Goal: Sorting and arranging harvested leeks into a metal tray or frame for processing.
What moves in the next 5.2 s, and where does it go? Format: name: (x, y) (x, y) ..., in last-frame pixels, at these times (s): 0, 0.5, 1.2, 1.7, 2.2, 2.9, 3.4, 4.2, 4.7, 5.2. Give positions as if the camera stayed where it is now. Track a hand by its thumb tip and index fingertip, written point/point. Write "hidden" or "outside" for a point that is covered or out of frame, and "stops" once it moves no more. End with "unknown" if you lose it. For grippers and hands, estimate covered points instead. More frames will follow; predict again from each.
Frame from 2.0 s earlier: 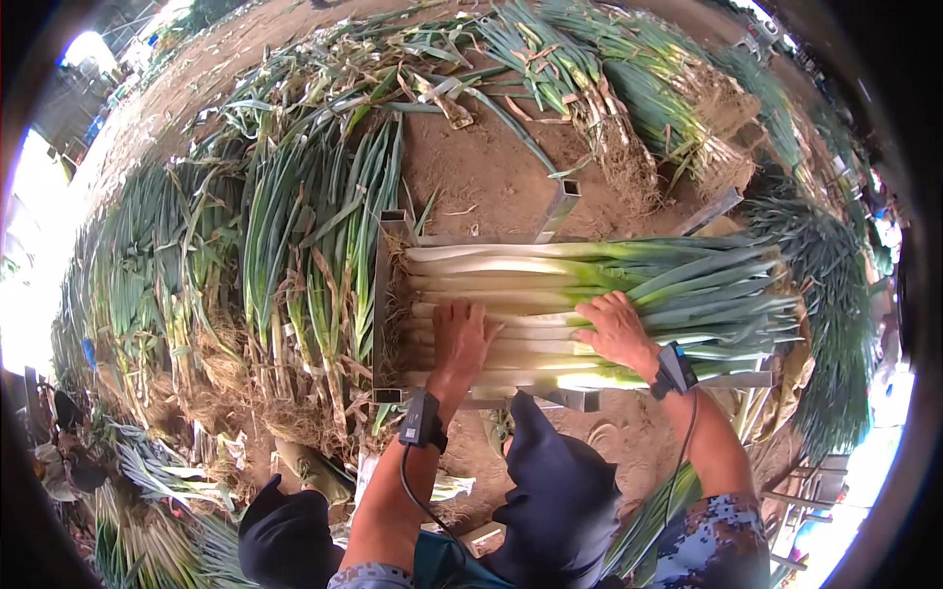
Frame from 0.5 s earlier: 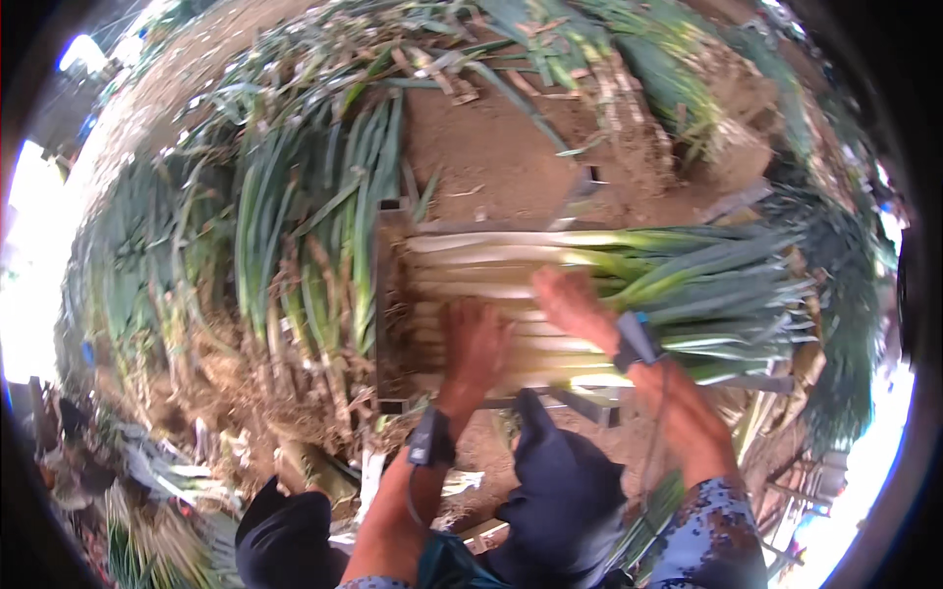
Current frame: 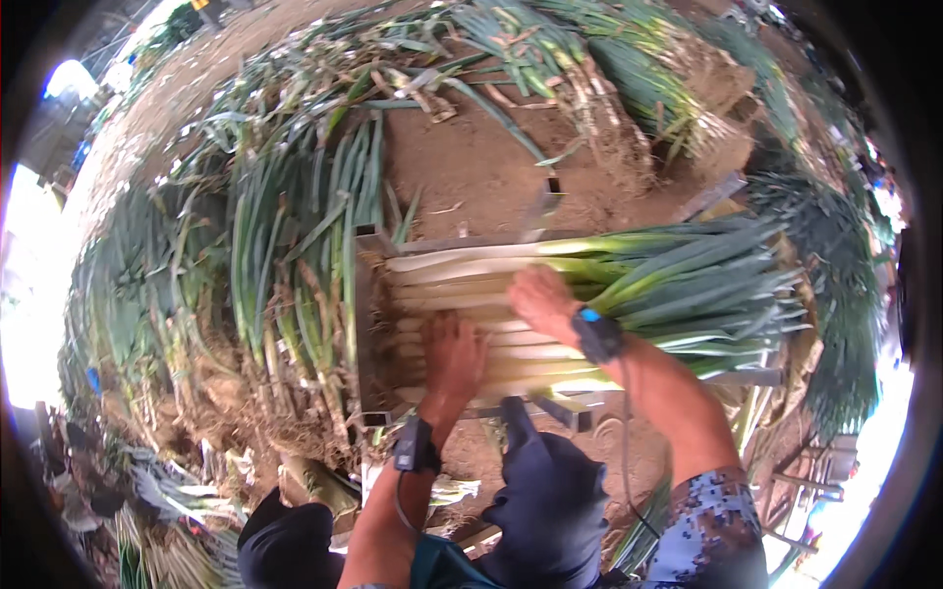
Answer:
peeled white-stemmed leek: hidden hidden hidden hidden (548, 253) (548, 254) (548, 290) (550, 289) (550, 289) (536, 288)
peeled white-stemmed leek: hidden hidden hidden hidden hidden hidden (564, 255) (588, 250) (552, 247) (555, 252)
peeled white-stemmed leek: (545, 283) (548, 305) (565, 302) (565, 307) (548, 315) (548, 315) hidden hidden hidden hidden
left hand: (487, 336)/(469, 328) (489, 335)/(471, 328) (492, 335)/(473, 328) (485, 332)/(466, 313) (489, 327)/(471, 309) (488, 329)/(472, 307) (489, 327)/(469, 306) (477, 325)/(455, 296) stops
right hand: (525, 304)/(521, 300) (514, 303)/(525, 302) (560, 312)/(565, 295) (547, 326)/(557, 303) (559, 283)/(564, 268) (550, 270)/(550, 247) (537, 298)/(539, 284) (573, 241)/(575, 230) (543, 258)/(547, 248) (532, 290)/(534, 280)

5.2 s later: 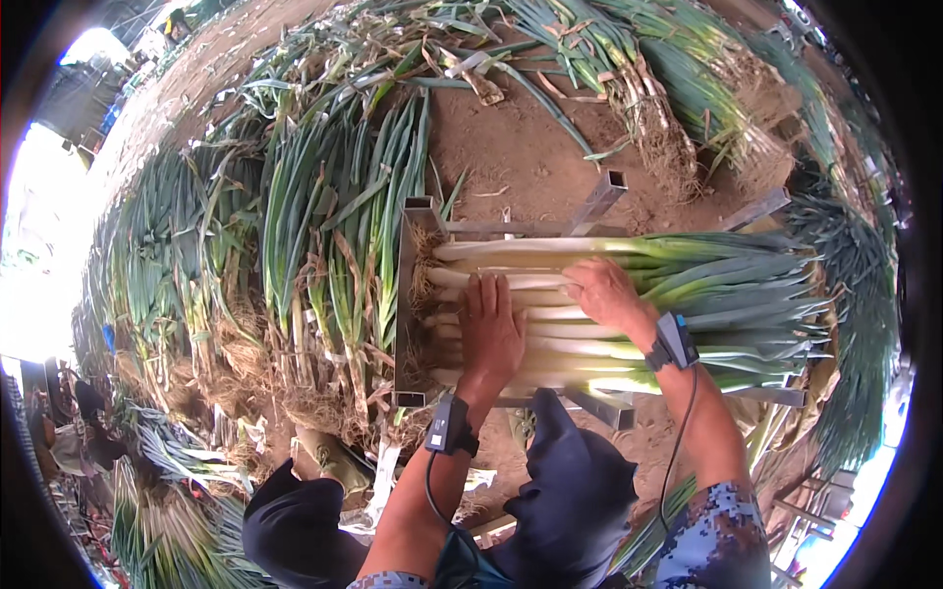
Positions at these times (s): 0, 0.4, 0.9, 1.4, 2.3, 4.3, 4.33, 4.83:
peeled white-stemmed leek: (582, 281) (602, 280) (602, 280) hidden hidden hidden hidden hidden
left hand: (522, 312)/(500, 277) (522, 315)/(500, 277) (526, 307)/(504, 273) (551, 375)/(542, 341) (395, 448)/(383, 443) (337, 496)/(334, 475) (322, 488)/(322, 469) (286, 474)/(300, 471)
right hand: (576, 284)/(578, 273) (635, 326)/(641, 327) (601, 299)/(598, 272) (594, 288)/(592, 252) (391, 502)/(371, 491) (251, 411)/(250, 413) (245, 422)/(245, 420) (293, 425)/(307, 424)

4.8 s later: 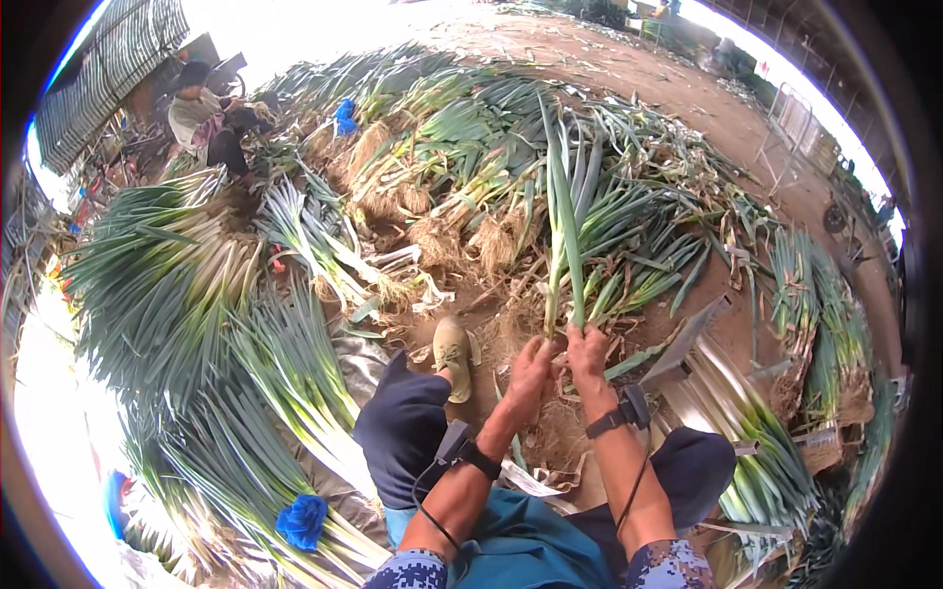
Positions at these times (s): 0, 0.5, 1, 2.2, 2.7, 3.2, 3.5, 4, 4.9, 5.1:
long leek with green leaves: (556, 280) (567, 326) (600, 305) (620, 308) (663, 286) (659, 285) (631, 291) (639, 294) (655, 310) (652, 310)
long green leek leaf: (570, 250) (615, 373) stops
left hand: (543, 341)/(551, 349) (554, 389)/(561, 397) (581, 340)/(587, 337) (591, 347)/(587, 338) (549, 415)/(538, 411) (612, 329)/(608, 323) (602, 335)/(595, 328) (580, 342)/(575, 341) (615, 363)/(613, 344) (602, 369)/(607, 362)
right hand: (569, 323)/(566, 332) (600, 322)/(589, 343) (589, 299)/(584, 303) (624, 293)/(616, 282) (672, 254)/(671, 256) (638, 277)/(639, 269) (623, 273)/(626, 276) (634, 274)/(633, 272) (662, 266)/(651, 273) (670, 266)/(646, 272)

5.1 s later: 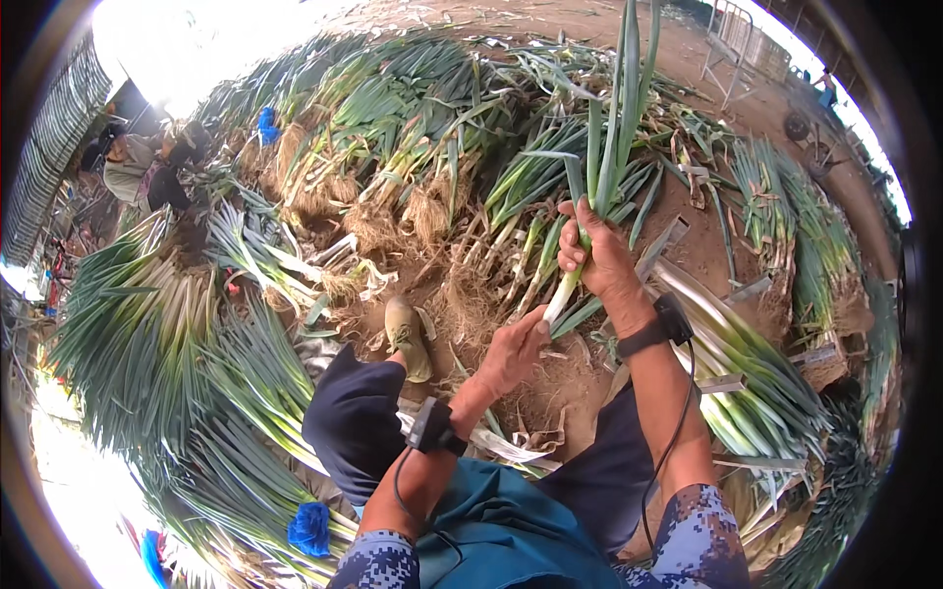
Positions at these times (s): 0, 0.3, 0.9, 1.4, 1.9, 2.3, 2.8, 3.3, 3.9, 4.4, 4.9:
long leek with green leaves: (584, 250) (581, 250) (618, 231) (657, 232) (721, 248) (702, 237) (692, 238) (804, 283) (756, 362) (784, 327) (784, 342)
left hand: (543, 325)/(549, 315) (527, 328)/(542, 330) (526, 337)/(522, 320) (523, 392)/(522, 389) (499, 369)/(481, 348) (558, 339)/(557, 335) (499, 361)/(487, 334) (636, 300)/(624, 292) (679, 295)/(673, 295) (682, 333)/(691, 326) (690, 335)/(684, 319)
right hand: (590, 198)/(566, 210) (586, 196)/(563, 208) (624, 173)/(612, 186) (661, 182)/(666, 193) (742, 205)/(742, 222) (719, 199)/(716, 205) (716, 191)/(716, 207) (859, 270)/(856, 264) (762, 374)/(771, 360) (785, 344)/(790, 330) (789, 359)/(792, 347)

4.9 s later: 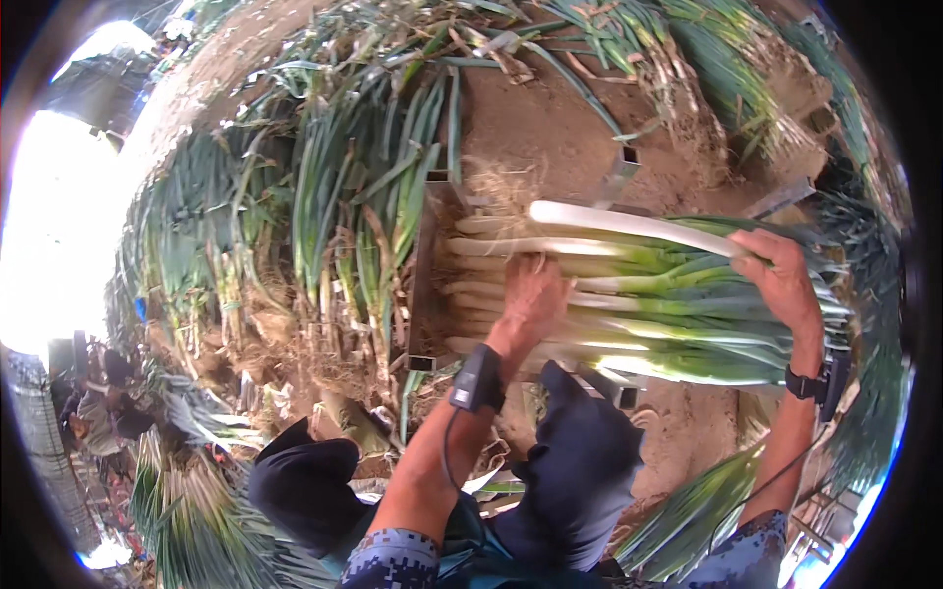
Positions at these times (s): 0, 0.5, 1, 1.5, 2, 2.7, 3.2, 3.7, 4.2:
long leek with green leaves: (715, 244) (667, 269) (634, 263) (626, 259) (625, 262) (623, 267) (652, 263) (658, 255) hidden
left hand: (570, 283)/(553, 263) (580, 299)/(557, 276) (581, 299)/(558, 274) (599, 299)/(575, 267) (593, 305)/(586, 282) (530, 270)/(519, 252) (528, 268)/(508, 241) (529, 265)/(509, 239) (545, 253)/(531, 238)
right hand: (737, 266)/(734, 240) (670, 283)/(666, 266) (633, 277)/(632, 262) (639, 256)/(637, 253) (618, 260)/(620, 262) (611, 268)/(615, 269) (655, 290)/(665, 266) (677, 268)/(676, 265) (649, 244)/(643, 232)

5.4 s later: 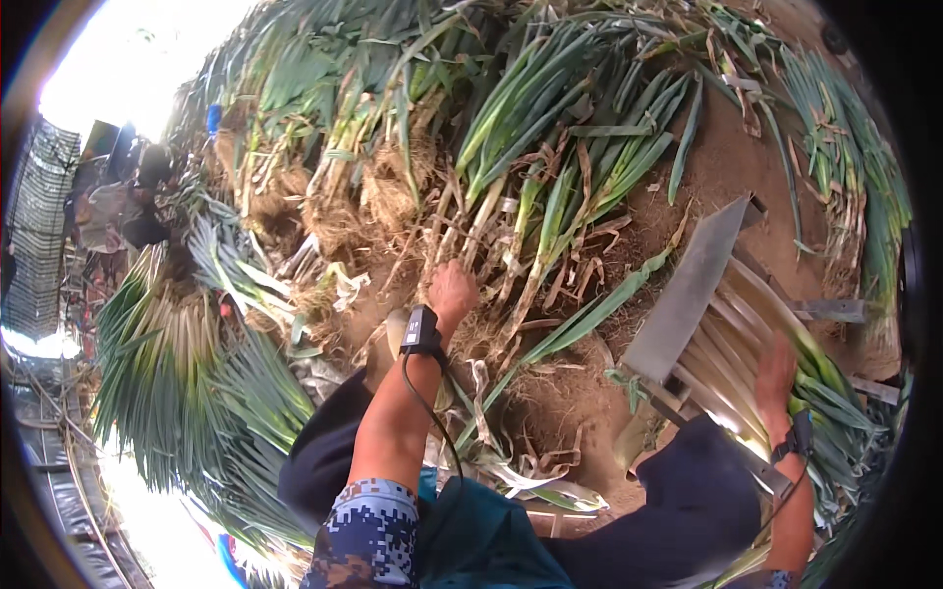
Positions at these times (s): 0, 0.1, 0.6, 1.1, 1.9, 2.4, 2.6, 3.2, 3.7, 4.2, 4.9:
thick leek with fanned leaves: (494, 191) (493, 191) (492, 99) (475, 229) (517, 204) (465, 286) (474, 290) (460, 316) (483, 318) (459, 279) (461, 260)
left hand: (466, 272)/(457, 266) (467, 276)/(454, 264) (392, 198)/(378, 189) (456, 352)/(475, 375) (435, 446)/(438, 415) (461, 383)/(480, 350) (467, 375)/(483, 345) (432, 393)/(456, 363) (475, 364)/(472, 362) (456, 366)/(452, 362) (467, 417)/(477, 413)
right hand: (766, 353)/(778, 331) (767, 356)/(780, 333) (760, 350)/(774, 327) (890, 330)/(878, 294) (485, 178)/(464, 171) (433, 309)/(429, 278) (437, 340)/(440, 302) (431, 329)/(422, 292) (431, 354)/(417, 296) (436, 300)/(444, 267) (423, 339)/(429, 318)

